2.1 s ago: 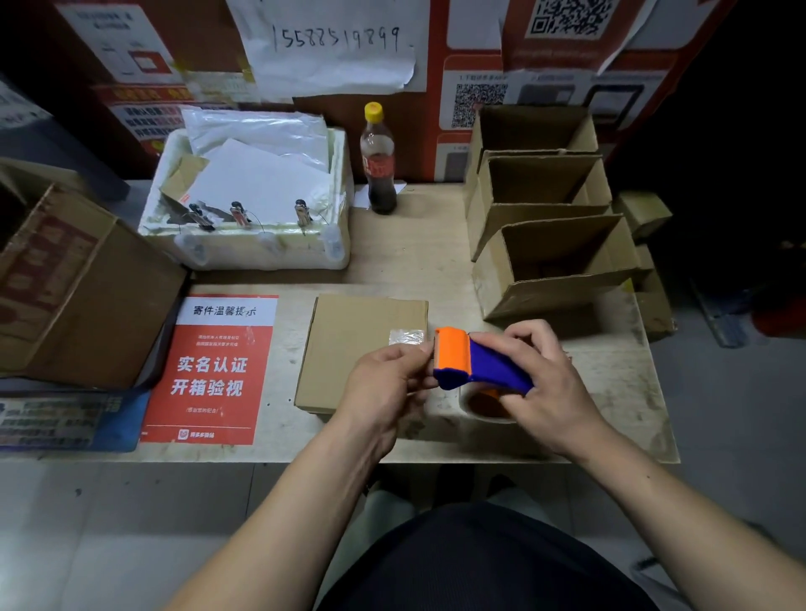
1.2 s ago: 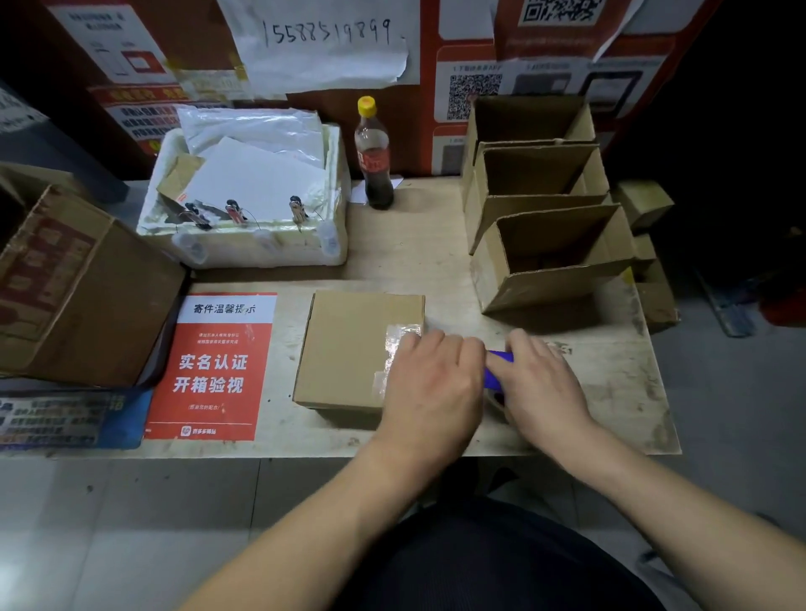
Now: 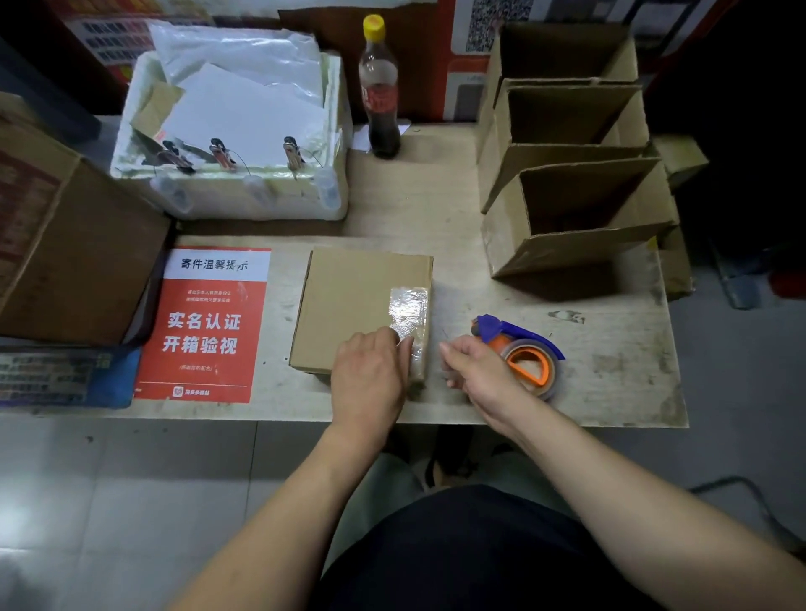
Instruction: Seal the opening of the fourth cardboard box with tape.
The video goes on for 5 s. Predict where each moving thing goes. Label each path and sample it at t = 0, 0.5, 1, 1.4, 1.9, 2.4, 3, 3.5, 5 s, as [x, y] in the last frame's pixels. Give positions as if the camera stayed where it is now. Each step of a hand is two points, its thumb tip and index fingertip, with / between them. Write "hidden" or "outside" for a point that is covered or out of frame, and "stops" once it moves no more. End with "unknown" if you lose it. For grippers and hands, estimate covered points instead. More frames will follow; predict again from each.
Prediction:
small plain cardboard box: [363, 315] [363, 315] [362, 314] [360, 314] [358, 314] [361, 314] [367, 314] [388, 287] [384, 287]
left hand: [406, 335]/[389, 354] [393, 336]/[357, 346] [376, 333]/[365, 336] [373, 326]/[365, 334] [377, 327]/[364, 336] [389, 334]/[364, 335] [329, 323]/[302, 313] [333, 339]/[329, 317] [411, 344]/[339, 280]
right hand: [441, 344]/[439, 361] [427, 337]/[424, 350] [438, 345]/[430, 350] [411, 336]/[421, 362] [408, 325]/[427, 350] [401, 334]/[426, 357] [407, 325]/[419, 325] [445, 323]/[454, 303] [402, 267]/[409, 225]

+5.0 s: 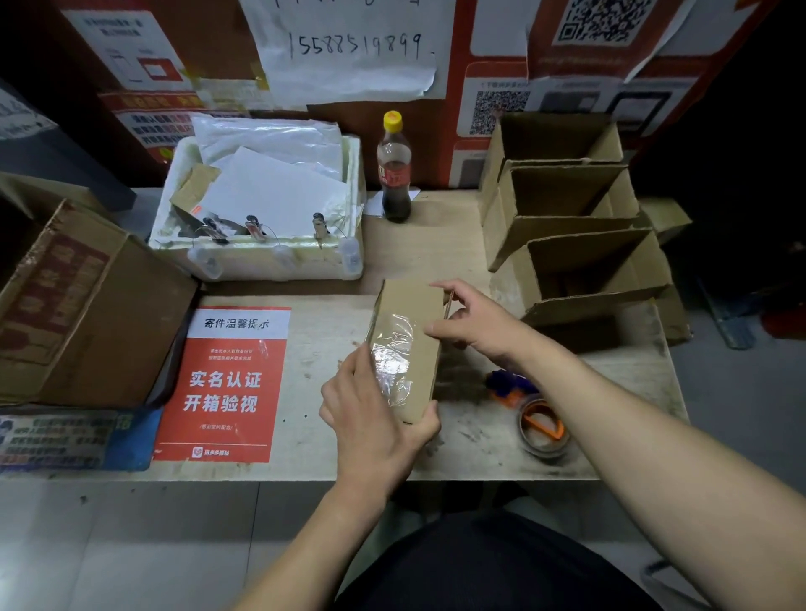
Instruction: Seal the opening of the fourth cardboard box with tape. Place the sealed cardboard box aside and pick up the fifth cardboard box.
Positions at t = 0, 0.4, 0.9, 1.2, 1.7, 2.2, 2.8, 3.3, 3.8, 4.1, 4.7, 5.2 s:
small plain cardboard box: [407, 349] [402, 345] [406, 343] [391, 351] [413, 339] [435, 267] [435, 225] stops
cardboard box with red fragile print: [82, 302] [82, 302] [82, 302] [82, 302] [82, 302] [82, 302] [82, 302] [82, 302] [82, 302] [77, 293] [124, 391] [366, 392]
left hand: [437, 406]/[368, 345] [438, 397]/[356, 345] [376, 340]/[373, 326] [360, 355]/[338, 344] [375, 391]/[358, 351] [398, 315]/[387, 270] [411, 276]/[391, 235] [345, 426]/[343, 408] [94, 433]/[54, 430] [36, 394]/outside outside [290, 363]/[284, 360]
right hand: [425, 331]/[429, 290] [420, 320]/[456, 277] [451, 326]/[439, 343] [465, 331]/[451, 329] [492, 359]/[477, 342] [472, 321]/[495, 283] [464, 278]/[492, 241] [426, 399]/[410, 395] [166, 368]/[154, 330] [62, 265]/[76, 212] [125, 360]/[120, 303] [441, 409]/[449, 352]

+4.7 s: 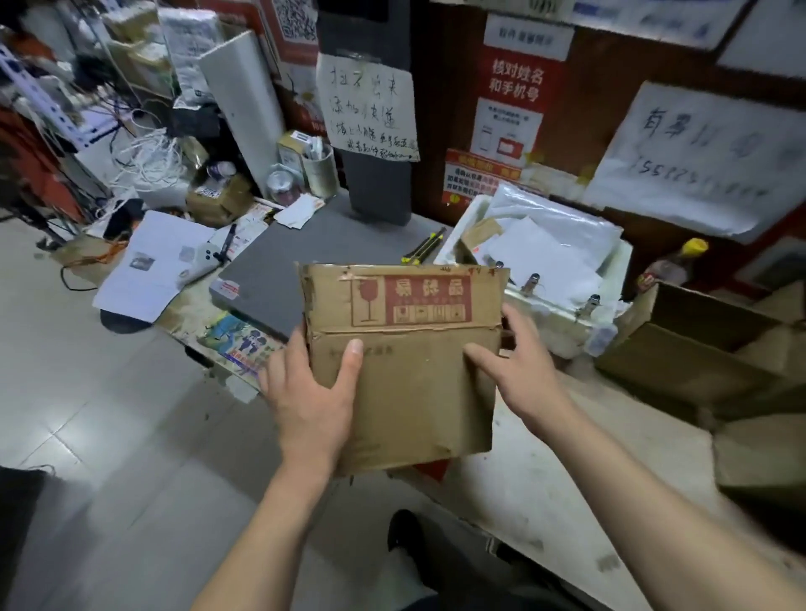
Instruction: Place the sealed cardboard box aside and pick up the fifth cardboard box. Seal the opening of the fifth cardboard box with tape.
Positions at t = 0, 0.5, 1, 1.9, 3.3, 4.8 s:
blue and orange tape dispenser: [797, 605] [797, 605] [797, 605] [797, 605] [763, 598] outside
cardboard box with red fragile print: [403, 363] [580, 471] [574, 468] [578, 464] [576, 467] [654, 486]
left hand: [353, 340]/[298, 323] [560, 409]/[536, 402] [579, 438]/[535, 407] [550, 407]/[519, 402] [554, 410]/[517, 408] outside/[803, 511]
right hand: [467, 346]/[478, 304] [698, 530]/[708, 476] [664, 505]/[692, 473] [684, 459]/[681, 495] [779, 602]/[774, 575] outside/[799, 529]

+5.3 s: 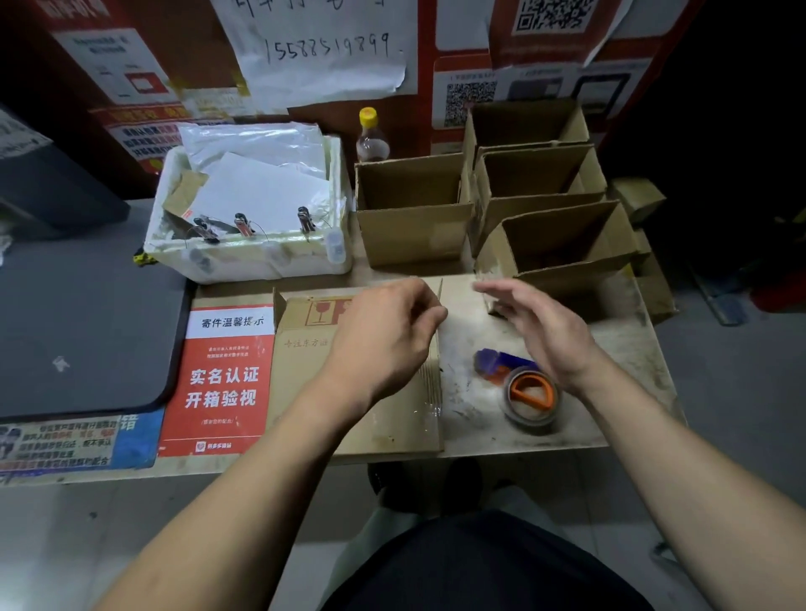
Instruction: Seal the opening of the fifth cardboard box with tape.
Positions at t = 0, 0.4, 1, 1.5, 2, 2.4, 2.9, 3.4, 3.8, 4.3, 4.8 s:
blue and orange tape dispenser: [521, 387] [521, 387] [521, 387] [521, 387] [521, 387] [521, 387] [521, 387] [521, 387] [514, 393] [502, 377] [527, 373]
left hand: [442, 303]/[435, 311] [397, 323]/[392, 333] [397, 328]/[379, 339] [395, 327]/[355, 336] [418, 320]/[379, 329] [399, 326]/[376, 323] [378, 331]/[365, 324] [383, 330]/[370, 324] [403, 340]/[387, 319] [445, 331]/[451, 353] [398, 324]/[396, 337]
right hand: [506, 296]/[474, 289] [439, 353]/[453, 350] [455, 325]/[462, 336] [434, 332]/[427, 342] [426, 334]/[434, 356] [417, 318]/[420, 347] [413, 316]/[426, 347] [462, 335]/[465, 350] [520, 388]/[530, 369] [511, 395]/[495, 333] [552, 370]/[526, 334]

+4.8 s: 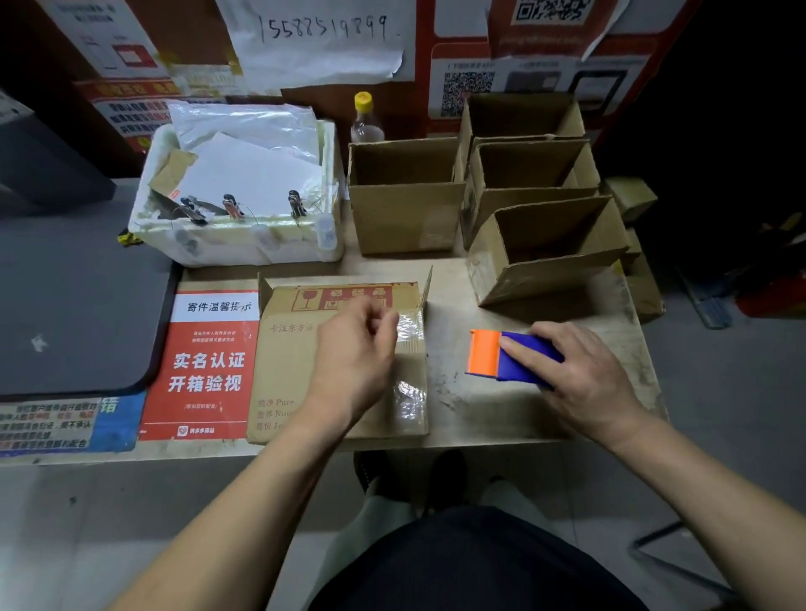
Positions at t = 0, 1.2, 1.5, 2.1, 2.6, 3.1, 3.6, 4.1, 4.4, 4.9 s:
blue and orange tape dispenser: [514, 359] [498, 384] [498, 384] [498, 384] [498, 384] [498, 384] [498, 384] [498, 384] [498, 384] [505, 388]
cardboard box with red fragile print: [340, 360] [340, 360] [341, 359] [340, 357] [337, 355] [338, 354] [336, 355] [341, 347] stops
left hand: [386, 309]/[385, 322] [383, 331]/[382, 341] [391, 328]/[379, 340] [399, 334]/[352, 344] [405, 338]/[362, 335] [380, 345]/[361, 327] [381, 345]/[360, 326] [377, 335]/[368, 318] stops
right hand: [540, 360]/[515, 323] [440, 348]/[448, 350] [446, 337]/[441, 351] [426, 341]/[419, 353] [424, 340]/[415, 352] [428, 333]/[427, 355] [402, 333]/[423, 358] [411, 320]/[417, 343] [408, 337]/[418, 359] [514, 380]/[516, 369]

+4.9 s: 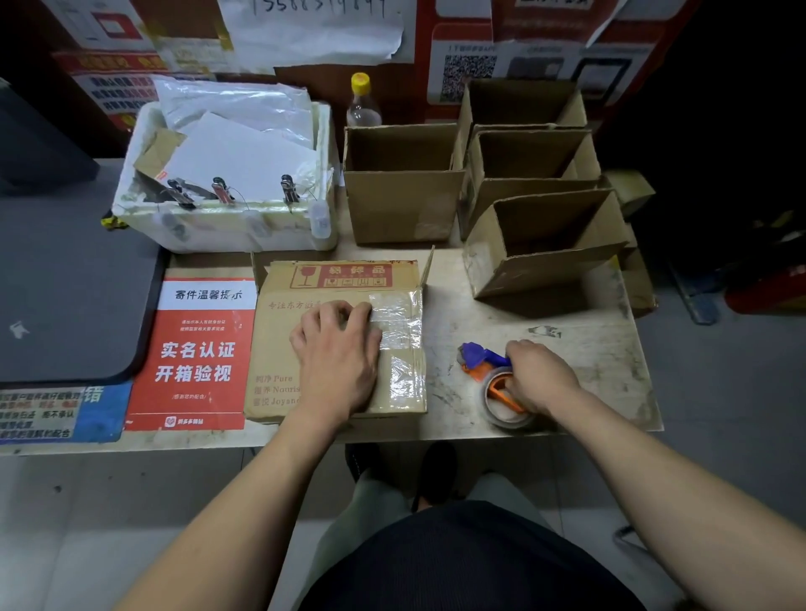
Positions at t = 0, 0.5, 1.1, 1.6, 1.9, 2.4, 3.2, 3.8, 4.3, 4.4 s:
blue and orange tape dispenser: [500, 384] [507, 346] [482, 342] [500, 362] [503, 378] [496, 371] stops
left hand: [375, 327]/[364, 311] [432, 290]/[439, 316] [416, 306]/[421, 329] [451, 301]/[441, 315] [435, 296]/[430, 313] [394, 318]/[390, 336] [400, 338]/[360, 350] [366, 338]/[362, 348] [365, 341]/[360, 349] [385, 331]/[362, 347]
right hand: [508, 376]/[510, 364] [499, 371]/[500, 300] [479, 362]/[475, 301] [505, 364]/[489, 322] [494, 338]/[475, 317] [428, 357]/[439, 353] [421, 343]/[413, 354] [406, 344]/[423, 367] [405, 332]/[418, 356] [410, 328]/[420, 355]

